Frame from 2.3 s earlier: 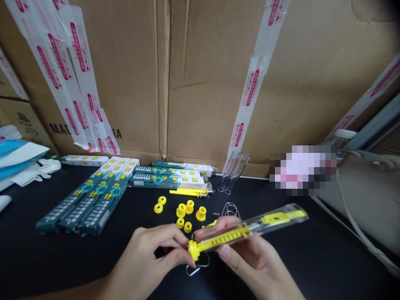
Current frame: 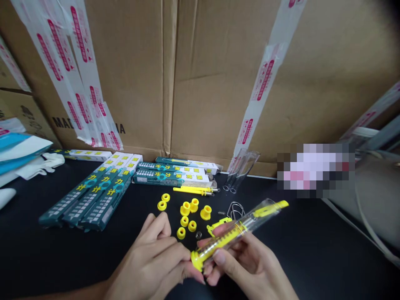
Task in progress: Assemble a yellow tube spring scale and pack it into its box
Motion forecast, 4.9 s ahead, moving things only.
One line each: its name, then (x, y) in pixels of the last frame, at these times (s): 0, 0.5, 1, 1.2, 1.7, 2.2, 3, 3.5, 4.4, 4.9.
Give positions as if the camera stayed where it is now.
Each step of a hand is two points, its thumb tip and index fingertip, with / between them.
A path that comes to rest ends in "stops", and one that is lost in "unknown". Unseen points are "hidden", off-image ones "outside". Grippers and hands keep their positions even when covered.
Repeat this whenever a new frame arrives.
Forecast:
clear tube spring scale with yellow insert: (239, 230) (254, 239) (244, 238) (239, 237) (244, 238) (245, 231) (231, 256) (203, 283) (169, 239) (169, 237)
yellow flanged end cap: (206, 212) (206, 212) (206, 212) (206, 212) (206, 212) (206, 212) (206, 212) (206, 212) (206, 212) (236, 226)
left hand: (190, 249)/(191, 277) (195, 259)/(189, 278) (177, 240)/(193, 240) (184, 232)/(180, 261) (189, 244)/(181, 271) (184, 244)/(200, 232) (185, 297)/(204, 242) (192, 283)/(179, 264) (169, 226)/(168, 242) (175, 233)/(170, 239)
right hand: (211, 248)/(210, 237) (212, 251)/(222, 244) (228, 236)/(218, 225) (226, 238)/(224, 229) (226, 238)/(225, 233) (239, 226)/(235, 224) (218, 272)/(214, 250) outside/(182, 275) (207, 220)/(204, 209) (229, 233)/(225, 229)

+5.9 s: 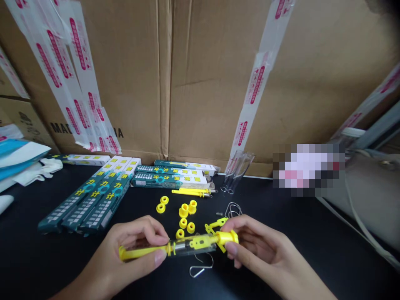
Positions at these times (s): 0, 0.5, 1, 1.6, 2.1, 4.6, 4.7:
clear tube spring scale with yellow insert: (170, 248) (172, 251) (173, 256) (172, 255) (169, 256) stops
yellow flanged end cap: (227, 239) (222, 246) (216, 248) (215, 244) (214, 241) hidden (214, 245)
left hand: (167, 255)/(155, 256) (169, 256)/(161, 260) (164, 261)/(171, 244) (176, 255)/(177, 251) (147, 236)/(176, 240) (173, 252)/(179, 255) (171, 248)/(177, 250)
right hand: (224, 240)/(222, 238) (222, 249)/(222, 241) (216, 256)/(211, 233) unknown

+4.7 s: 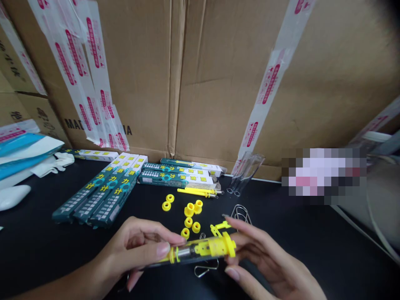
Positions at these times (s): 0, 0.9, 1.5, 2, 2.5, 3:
clear tube spring scale with yellow insert: (176, 255) (170, 239) (173, 244) (176, 250) stops
yellow flanged end cap: (223, 246) (213, 221) (217, 230) (221, 239) (221, 240) (220, 242)
small yellow round nut: (196, 227) (215, 229) (232, 230) (233, 237) (233, 239) (233, 241)
left hand: (178, 245)/(183, 248) (170, 227)/(177, 231) (176, 233)/(180, 239) (180, 246)/(184, 245) (178, 243)/(184, 244) (183, 243)/(183, 244)
right hand: (228, 263)/(231, 224) (203, 227)/(204, 230) (230, 235)/(227, 222) (231, 237)/(224, 227) (231, 241)/(225, 239) (229, 242)/(226, 240)

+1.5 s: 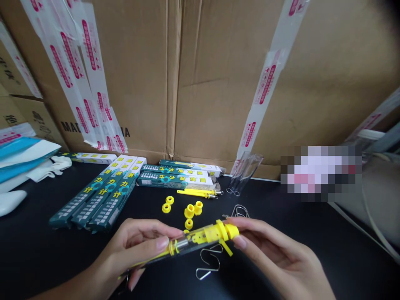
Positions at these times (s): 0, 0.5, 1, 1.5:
clear tube spring scale with yellow insert: (173, 247) (176, 253) stops
yellow flanged end cap: (217, 232) (222, 240) (221, 242) (221, 244)
small yellow round nut: (232, 231) (233, 238) (234, 240) (234, 242)
left hand: (176, 236)/(180, 241) (180, 248)/(185, 247) (178, 246)/(184, 246) (183, 245)/(183, 247)
right hand: (231, 236)/(227, 223) (231, 238)/(224, 228) (231, 242)/(226, 240) (229, 243)/(226, 241)

